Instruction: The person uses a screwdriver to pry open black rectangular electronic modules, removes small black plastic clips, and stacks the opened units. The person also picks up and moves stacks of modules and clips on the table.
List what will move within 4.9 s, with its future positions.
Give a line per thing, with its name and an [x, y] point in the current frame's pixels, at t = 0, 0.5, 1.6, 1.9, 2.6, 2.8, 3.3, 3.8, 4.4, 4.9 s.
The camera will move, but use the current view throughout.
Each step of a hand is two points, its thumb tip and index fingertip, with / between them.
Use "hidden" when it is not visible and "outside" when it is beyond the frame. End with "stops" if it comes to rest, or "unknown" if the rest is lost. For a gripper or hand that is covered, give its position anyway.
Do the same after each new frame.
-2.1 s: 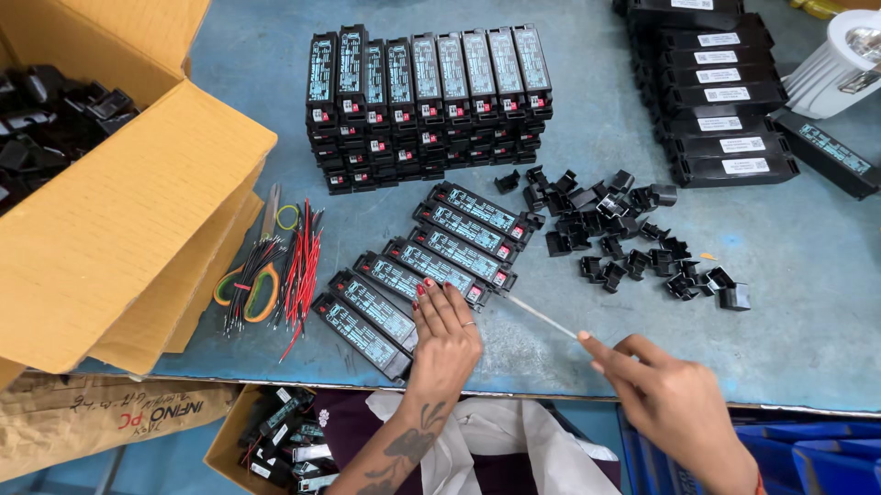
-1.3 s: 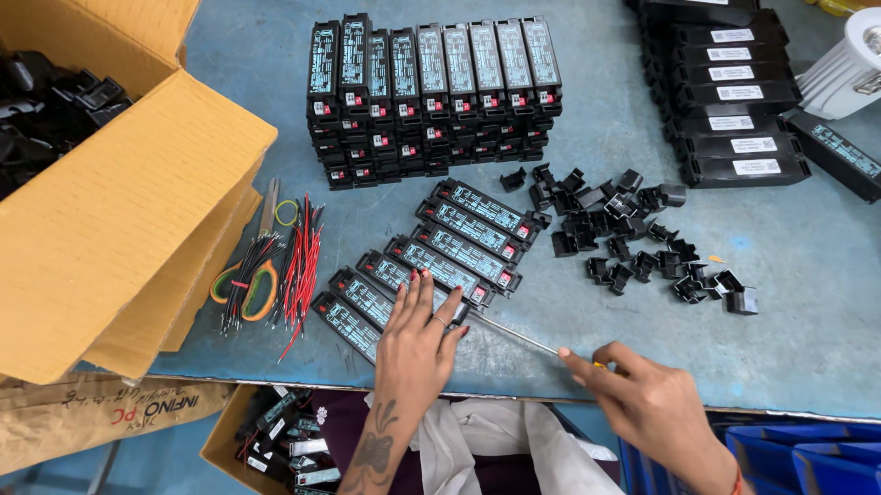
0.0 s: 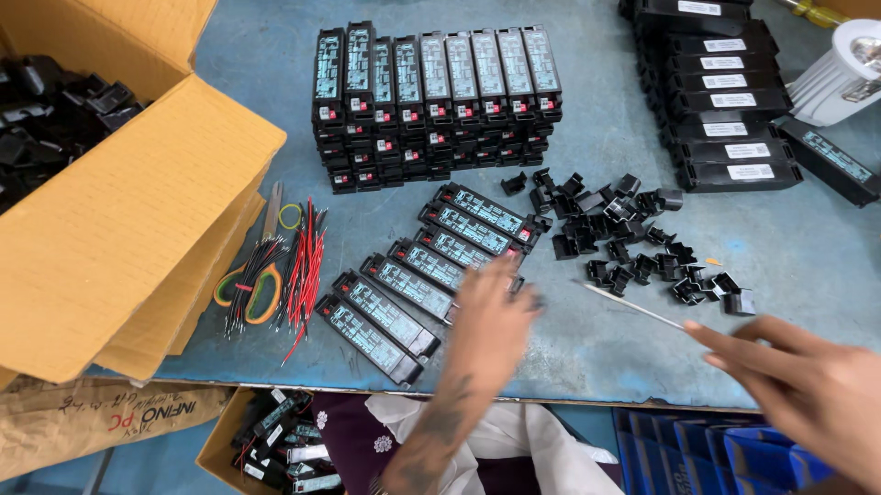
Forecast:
yellow-handled screwdriver: [695, 331] [599, 397] [530, 383] [509, 375] [526, 396] [519, 378] [590, 349] [639, 362] [532, 406] [529, 416]
small black plastic clip: hidden hidden [436, 346] [436, 346] [436, 346] [436, 346] [414, 325] [597, 315] stops
left hand: [538, 311]/[531, 295] [452, 330]/[449, 304] [447, 360]/[427, 321] [443, 355]/[425, 322] [444, 358]/[425, 317] [445, 357]/[425, 317] [413, 332]/[415, 308] [542, 342]/[529, 297] [424, 389]/[422, 354] [435, 386]/[426, 350]
right hand: [718, 365]/[695, 325] [626, 422]/[591, 392] [554, 411]/[514, 373] [558, 404]/[503, 364] [548, 424]/[511, 385] [562, 411]/[505, 370] [636, 386]/[583, 340] [669, 394]/[639, 358] [564, 428]/[516, 399] [559, 441]/[508, 405]

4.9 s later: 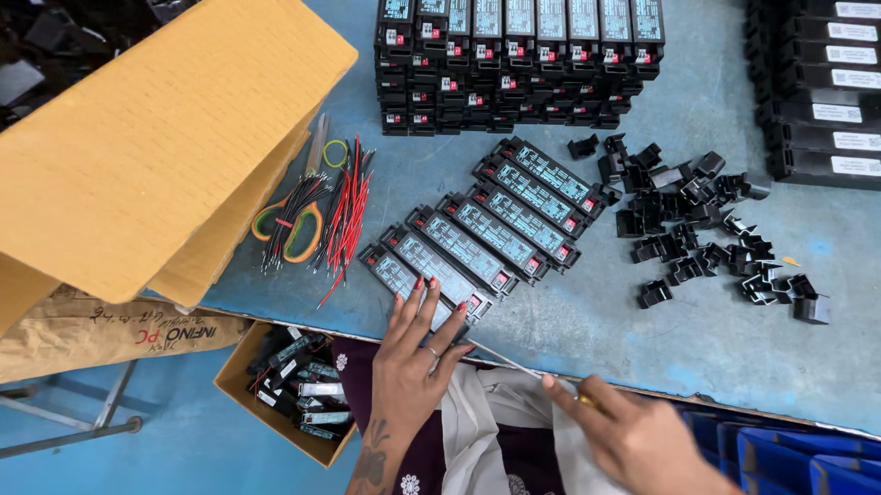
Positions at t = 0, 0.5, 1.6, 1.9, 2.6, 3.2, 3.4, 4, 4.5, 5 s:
yellow-handled screwdriver: [562, 386] [556, 365] [569, 361] [706, 318] [784, 325] [729, 346] [760, 348] [724, 202] [697, 195] [685, 197]
left hand: [469, 345]/[464, 307] [469, 339]/[464, 305] [465, 335]/[462, 297] [457, 322]/[448, 294] [709, 277]/[679, 227] [610, 315]/[620, 298] [622, 321]/[625, 297] [571, 191]/[568, 176] stops
right hand: [590, 415]/[542, 373] [602, 397]/[540, 354] [611, 395]/[558, 350] [714, 344]/[700, 314] [770, 335]/[793, 300] [777, 374]/[764, 322] [671, 323]/[653, 314] [660, 194]/[636, 200] [640, 198]/[613, 206] [633, 202]/[616, 210]

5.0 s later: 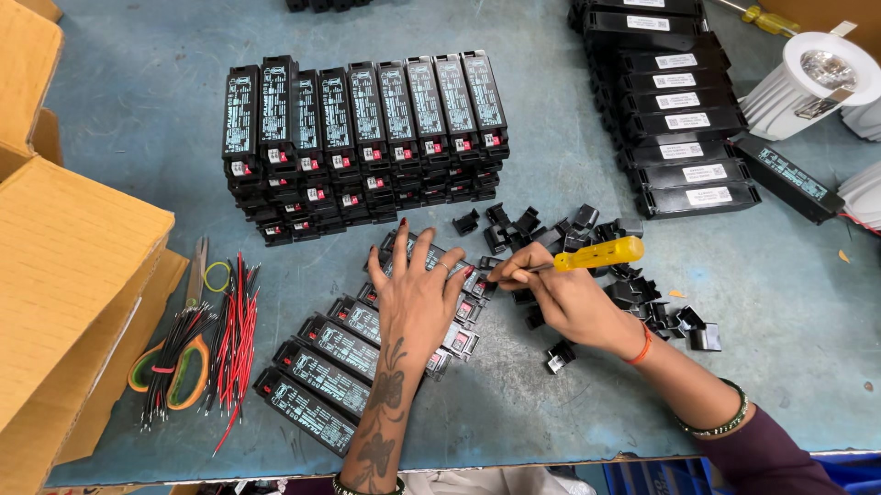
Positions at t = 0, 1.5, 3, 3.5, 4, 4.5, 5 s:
yellow-handled screwdriver: [564, 261] [551, 276] [556, 295] [547, 337] [532, 343] [547, 331] [492, 351]
left hand: [463, 271]/[458, 255] [454, 301]/[452, 262] [449, 328]/[450, 292] [437, 376]/[428, 327] [436, 375]/[428, 326] [435, 387]/[413, 324] [410, 397]/[389, 340]
right hand: [518, 275]/[508, 281] [506, 296]/[486, 303] [511, 320]/[491, 331] [490, 351]/[480, 354] [485, 358]/[466, 356] [489, 349]/[470, 362] [444, 369]/[426, 369]

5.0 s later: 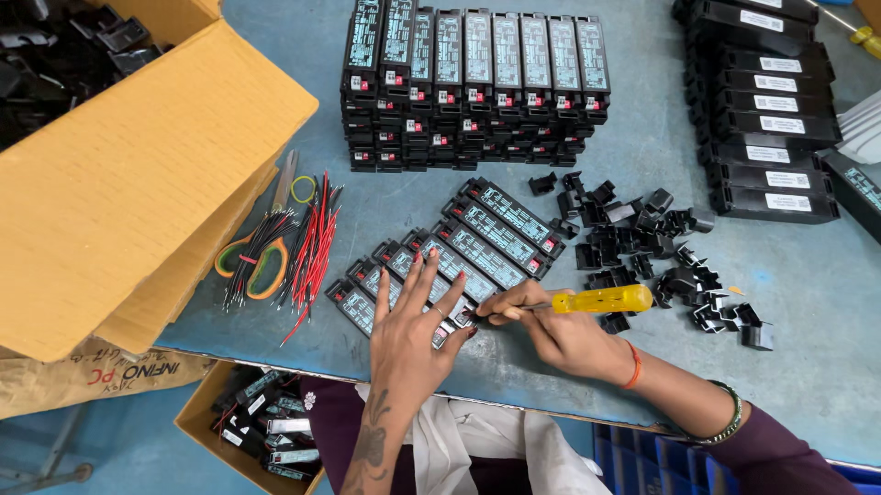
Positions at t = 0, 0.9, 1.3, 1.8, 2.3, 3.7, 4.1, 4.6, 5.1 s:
yellow-handled screwdriver: [563, 302] [576, 287] [554, 309] [540, 308] [537, 335] [558, 364] [685, 283] [818, 281] [808, 311]
left hand: [473, 333]/[465, 275] [477, 340]/[462, 278] [462, 352]/[443, 288] [459, 349]/[442, 289] [442, 377]/[432, 312] [440, 374]/[431, 316] [434, 372]/[426, 314] [415, 335]/[412, 299] [404, 319]/[407, 292]
right hand: [513, 312]/[495, 309] [524, 305]/[499, 318] [504, 326]/[487, 338] [493, 325]/[474, 328] [485, 350]/[471, 358] [504, 364]/[479, 366] [647, 303]/[647, 296] [825, 318]/[826, 328] [591, 274]/[604, 225]

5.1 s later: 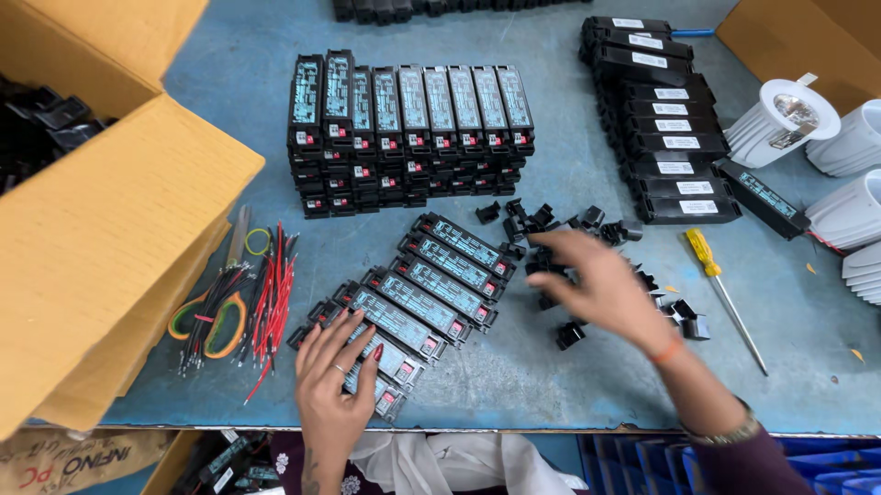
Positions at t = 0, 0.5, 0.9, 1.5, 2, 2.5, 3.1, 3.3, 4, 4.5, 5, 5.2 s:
bunch of three black electronic modules: [452, 264] [442, 265] [435, 265] [431, 274] [420, 95] [421, 98] [386, 97] stops
bunch of three black electronic modules: [391, 320] [391, 320] [391, 320] [391, 320] [391, 320] [391, 320] [391, 320] [391, 320] [387, 318] [414, 297] [455, 229] [491, 97]
left hand: [370, 354]/[370, 327] [366, 357]/[365, 332] [365, 360]/[364, 334] [364, 359]/[363, 333] [364, 360]/[364, 336] [361, 358]/[362, 333] [355, 360]/[356, 330] [321, 360]/[316, 324] [351, 364]/[331, 317] [349, 369]/[335, 325] [349, 362]/[338, 324] [349, 363]/[342, 328]
right hand: [537, 286]/[542, 242] [454, 309]/[450, 238] [441, 306]/[439, 224] [426, 304]/[417, 219] [396, 106]/[428, 42] [379, 93]/[437, 64] [372, 69]/[401, 39] [378, 232]/[390, 158] [385, 366]/[387, 280] [402, 347]/[420, 253] [442, 268]/[470, 176] [475, 123]/[526, 57]

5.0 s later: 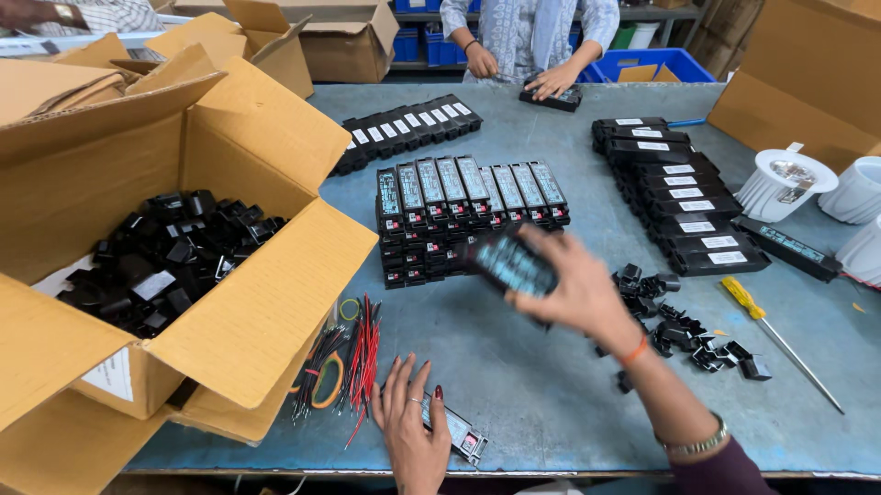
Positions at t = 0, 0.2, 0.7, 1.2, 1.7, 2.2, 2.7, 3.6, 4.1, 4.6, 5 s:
bunch of three black electronic modules: [520, 271] [533, 174] [517, 176] [513, 177] [521, 177] stops
black electronic module: [445, 425] [445, 425] [445, 425] [445, 425] [443, 412] [451, 369] [545, 320] [549, 186] stops
left hand: [436, 397]/[425, 363] [435, 398]/[428, 367] [434, 397]/[431, 372] [432, 398]/[427, 370] [487, 433]/[461, 385] [461, 397]/[438, 354] [564, 367]/[556, 322] [519, 372]/[510, 354] [519, 376]/[513, 356] [509, 382]/[504, 366] [489, 386]/[485, 373]
right hand: [513, 302]/[526, 230] [523, 193]/[555, 144] [511, 166]/[529, 161] [542, 184]/[534, 155] [553, 294]/[535, 269] [552, 418]/[529, 398] [556, 346]/[541, 313] [553, 173]/[550, 174] [584, 193]/[580, 174] [687, 189]/[676, 154] [642, 161]/[636, 116]

